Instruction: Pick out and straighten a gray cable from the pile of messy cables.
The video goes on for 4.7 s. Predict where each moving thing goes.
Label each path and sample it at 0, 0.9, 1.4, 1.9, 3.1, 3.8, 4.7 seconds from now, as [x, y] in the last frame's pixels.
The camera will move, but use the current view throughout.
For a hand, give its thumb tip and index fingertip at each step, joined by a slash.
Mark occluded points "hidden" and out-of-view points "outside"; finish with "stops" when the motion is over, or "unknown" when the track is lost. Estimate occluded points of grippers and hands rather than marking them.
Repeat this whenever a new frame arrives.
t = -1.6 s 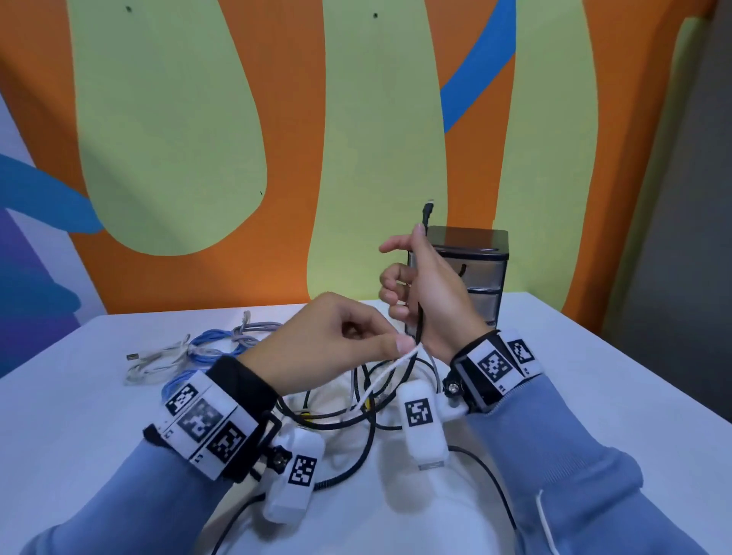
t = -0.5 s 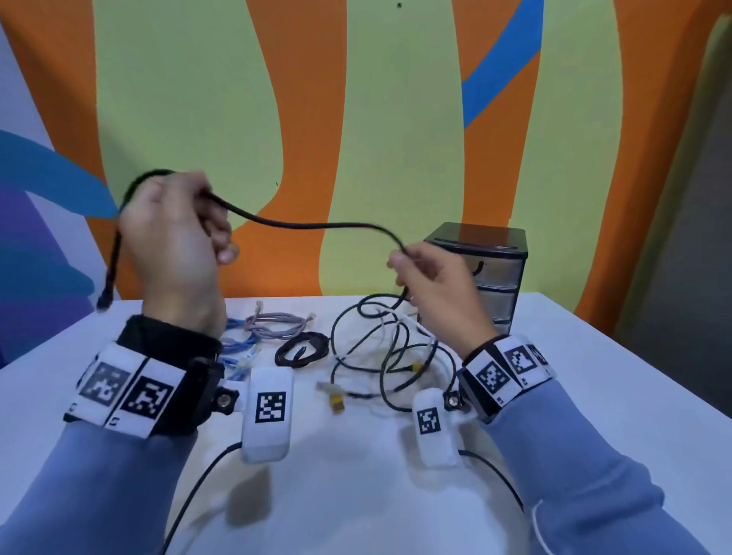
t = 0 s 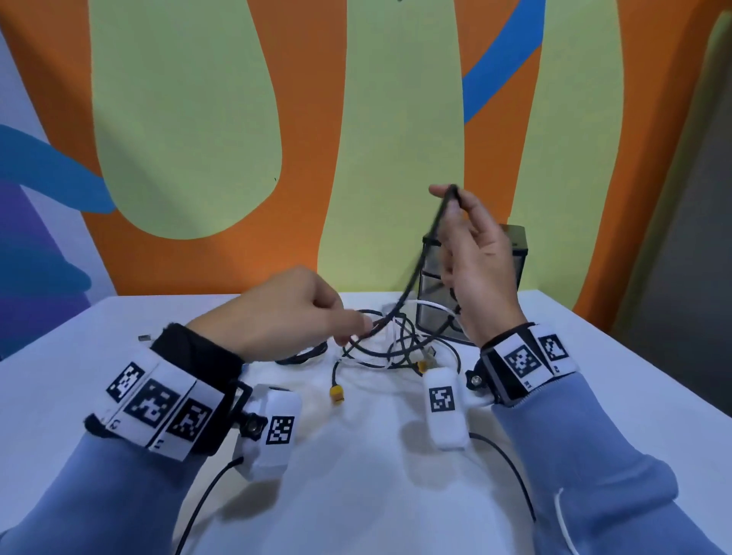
thick black braided cable: [414, 277] [314, 183] [349, 157] [331, 192] [367, 251] [379, 272] [365, 271]
left hand: [366, 321]/[333, 345] [169, 193]/[195, 204] [256, 183]/[269, 206] [316, 192]/[202, 97] [332, 270]/[332, 299] [370, 247]/[365, 260] [331, 217]/[325, 209]
right hand: [451, 205]/[435, 193] [422, 235]/[412, 247] [448, 216]/[432, 234] [411, 230]/[402, 262] [430, 219]/[396, 215] [380, 258]/[354, 270] [369, 261]/[339, 266]

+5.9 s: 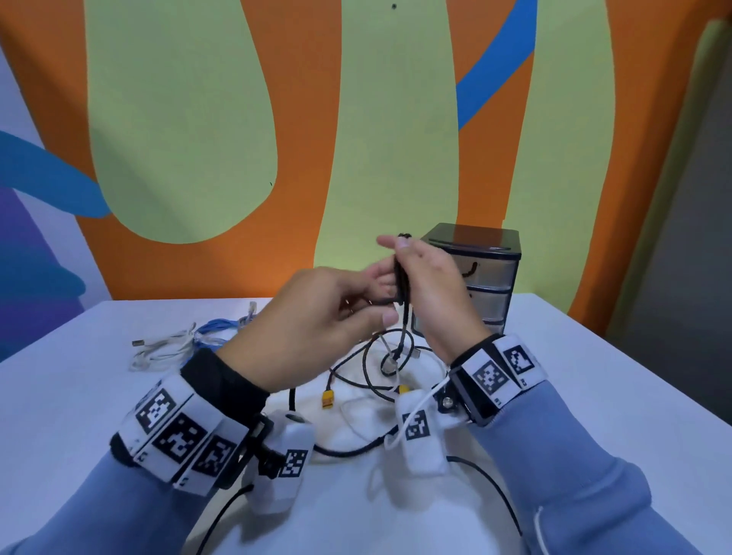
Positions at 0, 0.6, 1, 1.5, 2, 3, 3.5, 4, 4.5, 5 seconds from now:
thick black braided cable: [403, 284] [354, 276] [386, 258] [382, 301] [367, 282] [379, 272] [366, 285] [356, 288] [361, 273] [363, 275]
left hand: [391, 316]/[388, 323] [335, 244]/[334, 240] [367, 298]/[384, 280] [358, 310]/[376, 294] [335, 294]/[347, 270] [357, 289]/[358, 296] [359, 279]/[381, 271] [350, 286]/[348, 295] [362, 276]/[353, 249] [359, 270]/[350, 220]
right hand: [402, 243]/[377, 246] [374, 253]/[384, 282] [412, 221]/[394, 231] [366, 263]/[356, 293] [379, 248]/[380, 280] [396, 235]/[403, 266] [383, 243]/[393, 271] [367, 247]/[363, 276] [381, 239]/[363, 241] [381, 246]/[360, 247]

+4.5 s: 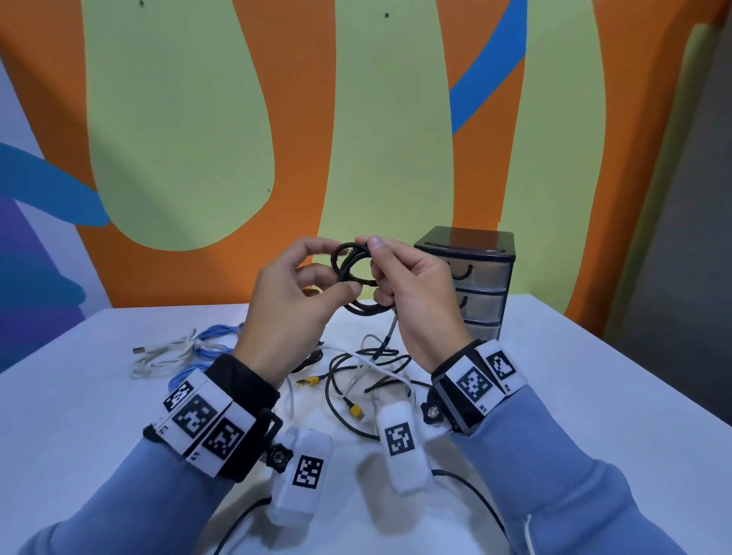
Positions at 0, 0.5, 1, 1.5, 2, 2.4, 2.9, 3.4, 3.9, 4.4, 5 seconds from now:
thick black braided cable: [358, 278] [360, 280] [351, 285] [370, 285] [363, 287] [359, 289] [361, 289] [387, 272] [367, 269] [363, 270] [355, 270]
left hand: [359, 281]/[349, 254] [356, 275]/[346, 226] [360, 285]/[355, 236] [336, 282]/[345, 272] [376, 293]/[359, 279] [362, 302]/[364, 295] [355, 267]/[365, 253] [332, 273]/[353, 268] [340, 289]/[356, 281] [352, 278]/[346, 268] [337, 266]/[341, 262]
right hand: [377, 245]/[359, 246] [377, 251]/[356, 252] [365, 255]/[342, 255] [390, 245]/[369, 246] [380, 254]/[362, 252] [376, 257]/[357, 257] [379, 246]/[355, 247] [410, 238]/[387, 243] [391, 235]/[375, 235] [389, 240]/[375, 271] [386, 237]/[376, 273]

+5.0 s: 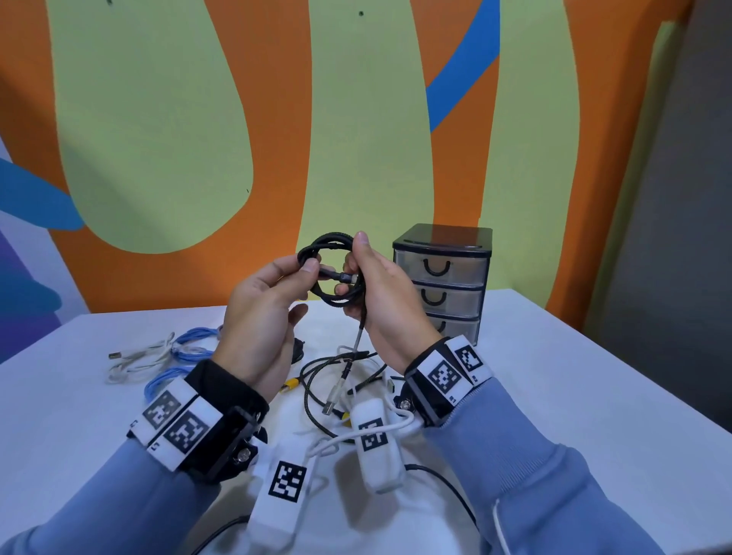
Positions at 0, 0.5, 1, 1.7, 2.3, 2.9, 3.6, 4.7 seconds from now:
thick black braided cable: [331, 269] [330, 273] [333, 257] [356, 256] [355, 265] [315, 261] [321, 273] [328, 296]
left hand: [312, 265]/[316, 261] [305, 263]/[319, 259] [343, 294]/[333, 248] [309, 277]/[329, 259] [337, 279]/[335, 259] [306, 257]/[299, 235] [334, 275]/[326, 274] [333, 260]/[329, 259]
right hand: [360, 235]/[351, 271] [352, 238]/[337, 275] [369, 231]/[360, 261] [387, 224]/[376, 249] [372, 227]/[363, 259] [346, 243]/[337, 277] [364, 230]/[352, 282] [347, 246]/[340, 261]

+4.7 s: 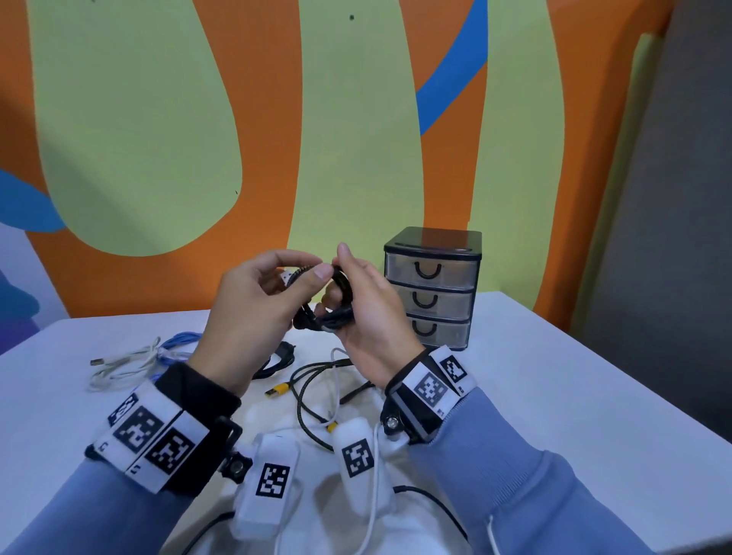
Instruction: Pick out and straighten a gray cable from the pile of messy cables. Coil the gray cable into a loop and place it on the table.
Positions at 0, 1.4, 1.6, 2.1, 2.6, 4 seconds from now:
thick black braided cable: [323, 300] [217, 361] [231, 389] [228, 393] [225, 396] hidden
gray cable with yellow plugs: [317, 395] [334, 383] [340, 358] [333, 353] [305, 200] [376, 303]
white USB cable: [373, 503] [310, 489] [316, 478] [318, 482] [340, 475] [340, 475]
left hand: [325, 263]/[322, 262] [242, 322]/[232, 329] [254, 351]/[247, 355] [337, 293]/[326, 319] [203, 175]/[225, 199] [364, 332]/[348, 347]
right hand: [339, 249]/[333, 264] [330, 318]/[358, 342] [356, 282]/[374, 319] [349, 281]/[352, 304] [406, 266]/[390, 265] [390, 244]/[375, 230]

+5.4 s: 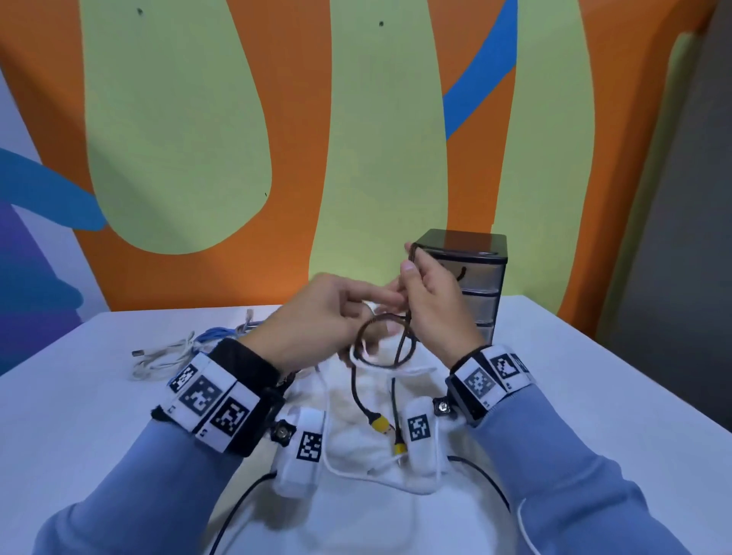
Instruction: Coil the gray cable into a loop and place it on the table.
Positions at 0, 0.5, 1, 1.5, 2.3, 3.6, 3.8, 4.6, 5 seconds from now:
gray cable with yellow plugs: [387, 343] [373, 293] [419, 310] [414, 293] [404, 287] [377, 298] [376, 298] [392, 273] [410, 265]
white USB cable: [366, 435] [324, 413] [361, 424] stops
left hand: [395, 324]/[401, 304] [294, 233]/[304, 253] [361, 360]/[357, 354] [382, 302]/[377, 318] [384, 316]/[384, 324] [367, 280]/[366, 277] [371, 292]/[357, 252] [386, 292]/[367, 264] [358, 296]/[344, 303]
right hand: [408, 263]/[393, 259] [381, 295]/[379, 315] [433, 258]/[416, 271] [417, 250]/[388, 244] [415, 247]/[406, 251] [395, 254]/[392, 281] [391, 257]/[371, 275] [420, 241]/[417, 270] [443, 238]/[438, 262]

